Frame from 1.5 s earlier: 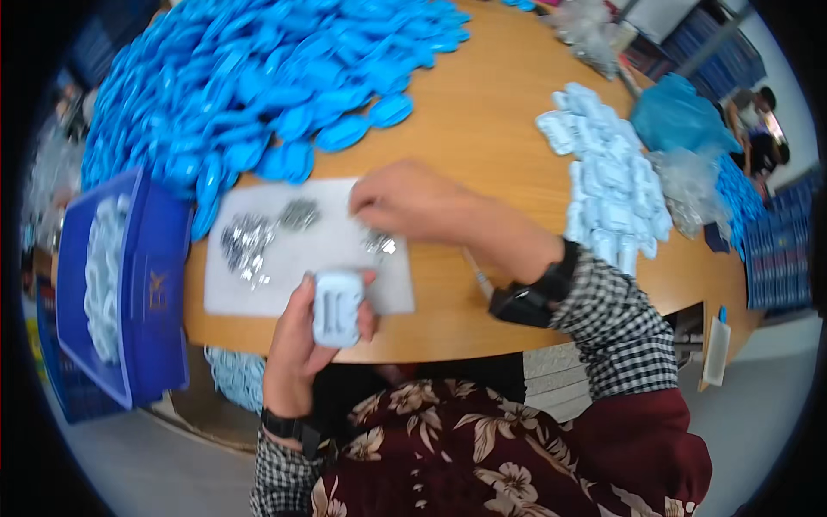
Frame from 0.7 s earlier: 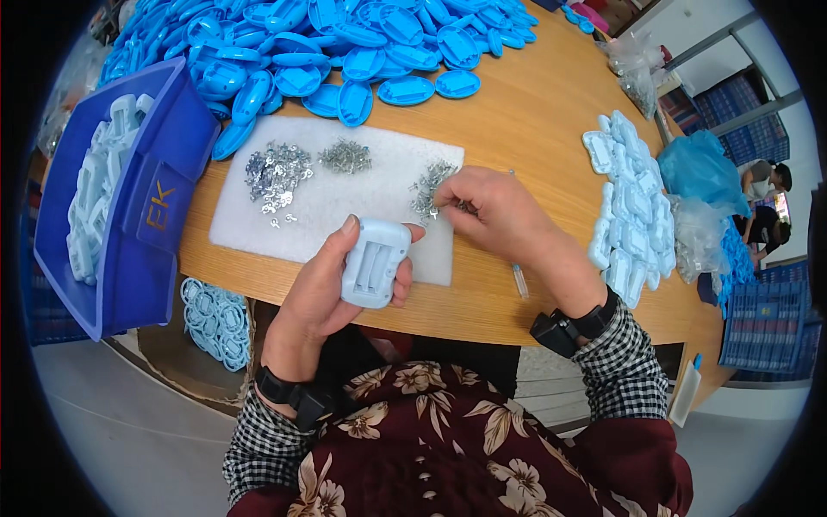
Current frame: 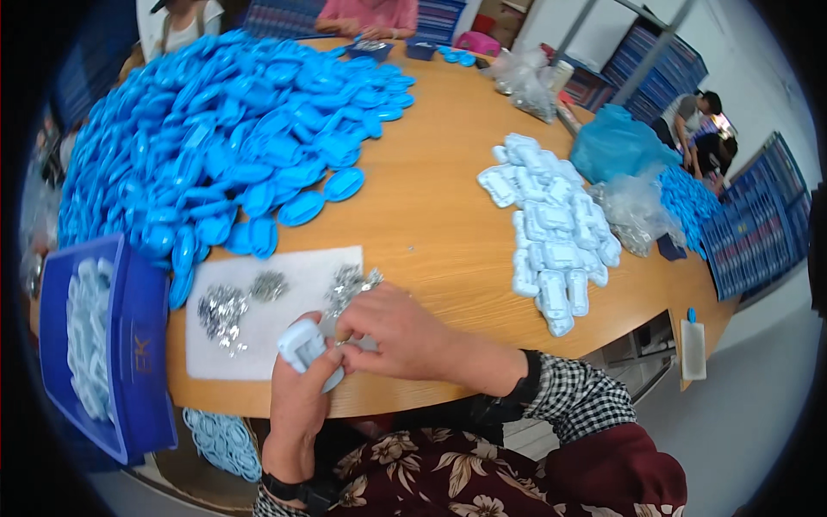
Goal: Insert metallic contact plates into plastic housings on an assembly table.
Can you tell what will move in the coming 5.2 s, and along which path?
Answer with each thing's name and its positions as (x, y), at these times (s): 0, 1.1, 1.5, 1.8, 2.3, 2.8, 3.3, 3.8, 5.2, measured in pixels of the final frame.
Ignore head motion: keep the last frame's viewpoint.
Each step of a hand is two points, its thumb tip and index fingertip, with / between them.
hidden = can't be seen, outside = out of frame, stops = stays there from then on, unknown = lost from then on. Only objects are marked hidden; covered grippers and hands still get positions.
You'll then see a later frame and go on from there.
light blue plastic battery housing: (308, 352) (340, 348) (341, 368) (332, 371) (286, 365) (288, 366) (291, 366) (289, 365) (296, 371)
small metal spring contact: hidden hidden (359, 340) (331, 355) (369, 337) (356, 337) (356, 337) hidden hidden
small metal spring contact: hidden hidden hidden hidden hidden hidden (303, 282) (292, 339) (309, 334)
left hand: (337, 352)/(318, 317) (333, 328)/(352, 312) (302, 332)/(360, 322) (296, 338)/(347, 327) (243, 341)/(289, 320) (247, 342)/(292, 323) (252, 341)/(297, 323) (255, 344)/(291, 322) (265, 349)/(296, 325)
right hand: (346, 350)/(349, 339) (394, 328)/(396, 324) (375, 340)/(373, 327) (350, 357)/(346, 345) (386, 334)/(391, 328) (324, 289)/(323, 280) (315, 283)/(319, 279) (305, 343)/(306, 335) (312, 344)/(314, 341)

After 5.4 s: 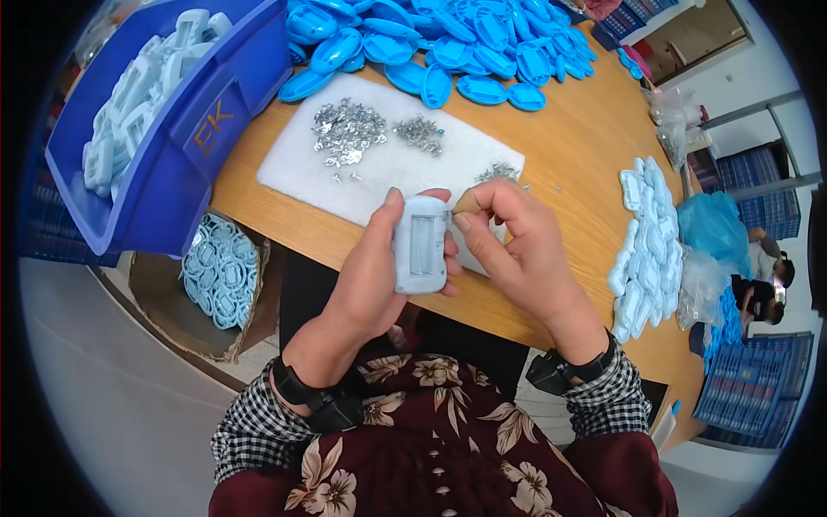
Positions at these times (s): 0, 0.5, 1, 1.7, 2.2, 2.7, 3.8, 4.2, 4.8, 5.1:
light blue plastic battery housing: (421, 244) (429, 251) (438, 257) (414, 261) (439, 241) (396, 226) (464, 216) (465, 205) (448, 232) (445, 234)
small metal spring contact: (448, 213) (433, 225) hidden hidden hidden hidden hidden hidden hidden hidden
left hand: (389, 190)/(449, 200) (405, 197)/(453, 209) (417, 203)/(455, 206) (419, 225)/(465, 221) (417, 216)/(426, 173) (400, 203)/(416, 171) (482, 234)/(482, 199) (476, 228)/(475, 198) (485, 244)/(483, 212) (479, 250)/(478, 219)
right hand: (464, 223)/(468, 219) (452, 240)/(447, 221) (462, 226)/(453, 212) (451, 244)/(447, 224) (448, 275)/(451, 255) (552, 217)/(550, 210) (498, 239)/(503, 232) (502, 233)/(508, 226) (494, 251)/(505, 239) (487, 248)/(488, 248)

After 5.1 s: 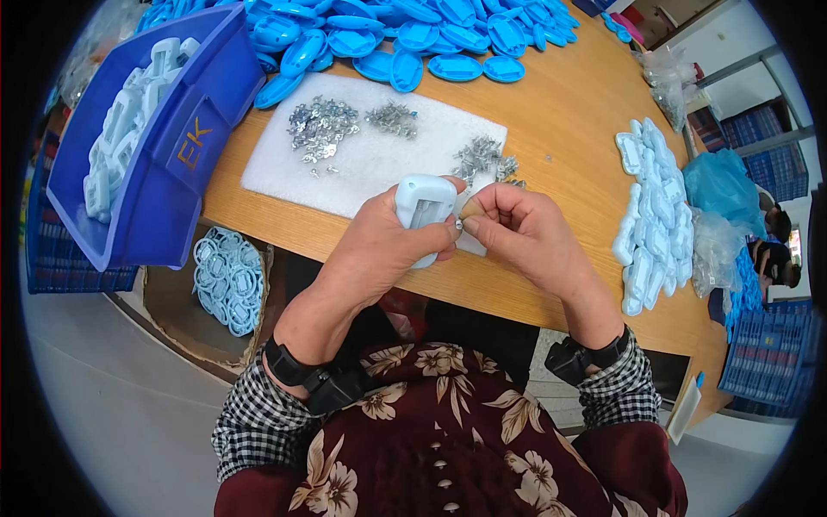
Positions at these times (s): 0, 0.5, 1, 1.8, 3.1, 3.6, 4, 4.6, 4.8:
light blue plastic battery housing: (424, 217) (417, 187) (438, 246) (437, 240) (428, 253) (421, 258) (364, 261) (312, 245) (320, 218)
small metal contact plate: (459, 224) (445, 246) (473, 256) (456, 211) hidden hidden hidden hidden hidden
left hand: (458, 229)/(459, 198) (377, 146)/(432, 134) (444, 217)/(470, 204) (425, 209)/(465, 213) (431, 217)/(459, 214) (431, 224)/(458, 243) (361, 224)/(399, 209) (309, 231)/(328, 197) (338, 202)/(339, 169)
right hand: (468, 226)/(471, 227) (452, 244)/(440, 243) (485, 251)/(482, 246) (463, 217)/(468, 206) (466, 238)/(462, 220) (459, 239)/(463, 228) (407, 188)/(404, 174) (360, 168)/(368, 170) (376, 176)/(378, 176)

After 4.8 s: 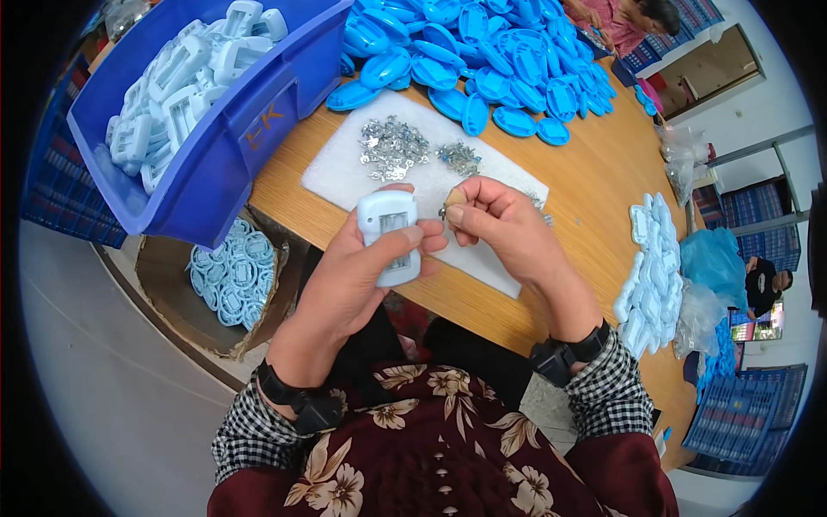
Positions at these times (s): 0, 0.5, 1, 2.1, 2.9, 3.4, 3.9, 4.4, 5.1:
light blue plastic battery housing: (389, 237) (433, 237) (429, 246) (412, 245) (447, 249) (453, 271) (453, 268) (456, 274) (470, 282)
small metal spring contact: (442, 212) (465, 250) hidden hidden hidden hidden hidden hidden hidden
small metal spring contact: hidden hidden hidden hidden (491, 241) (470, 247) hidden hidden hidden
left hand: (418, 228)/(410, 194) (465, 254)/(458, 203) (453, 254)/(452, 215) (439, 245)/(435, 216) (455, 214)/(471, 215) (441, 220)/(479, 253) (439, 219)/(471, 233) (437, 222)/(474, 242) (460, 236)/(478, 232)
right hand: (450, 211)/(448, 210) (473, 256)/(477, 255) (489, 261)/(496, 253) (498, 232)/(499, 221) (498, 248)/(501, 242) (485, 255)/(489, 249) (504, 269)/(490, 239) (497, 281)/(473, 246) (497, 253)/(483, 247)

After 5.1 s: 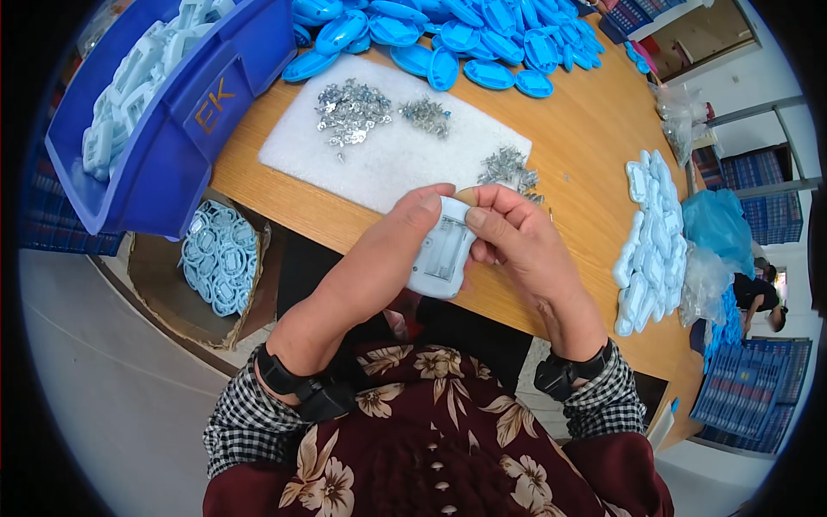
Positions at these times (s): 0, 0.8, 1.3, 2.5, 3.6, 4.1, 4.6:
light blue plastic battery housing: (442, 248) (427, 261) (401, 247) hidden (628, 173) stops
light blue plastic battery housing: hidden hidden hidden (650, 189) (561, 192) (426, 220) (426, 218)
left hand: (426, 197)/(451, 193) (440, 237)/(479, 215) (398, 199)/(466, 205) (623, 196)/(641, 187) (560, 148)/(545, 155) (429, 199)/(443, 187) (441, 200)/(455, 187)
right hand: (470, 214)/(456, 209) (462, 240)/(465, 233) (501, 229)/(495, 224) (572, 307)/(572, 303) (577, 294)/(579, 288) (510, 201)/(511, 190) (457, 162)/(458, 157)

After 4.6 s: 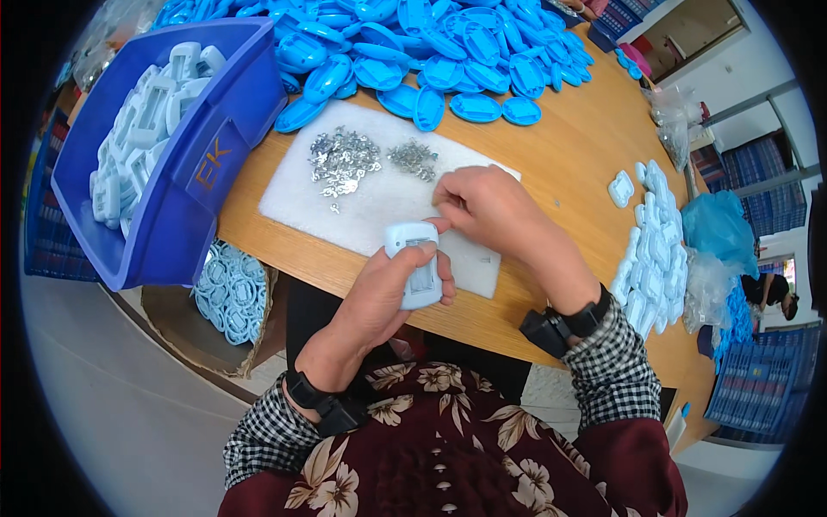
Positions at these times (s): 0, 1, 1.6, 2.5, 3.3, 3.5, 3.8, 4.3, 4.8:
light blue plastic battery housing: (415, 264) (418, 264) (419, 268) (409, 254) (406, 218) (422, 248) (433, 274) (449, 268) (452, 270)
small metal contact plate: hidden hidden hidden (443, 243) (443, 263) (445, 262) (455, 294) (464, 238) hidden
left hand: (429, 244)/(445, 226) (433, 245)/(451, 227) (437, 252)/(454, 235) (443, 253)/(430, 214) (356, 183)/(409, 159) (387, 201)/(422, 183) (440, 244)/(461, 222) (436, 233)/(465, 230) (440, 237)/(464, 234)
right hand: (447, 201)/(448, 195) (448, 188)/(448, 178) (433, 204)/(432, 191) (458, 248)/(461, 243) (457, 255)/(448, 254) (454, 261)/(447, 262) (471, 288)/(473, 283) (471, 243)/(479, 242) (484, 272)/(474, 251)

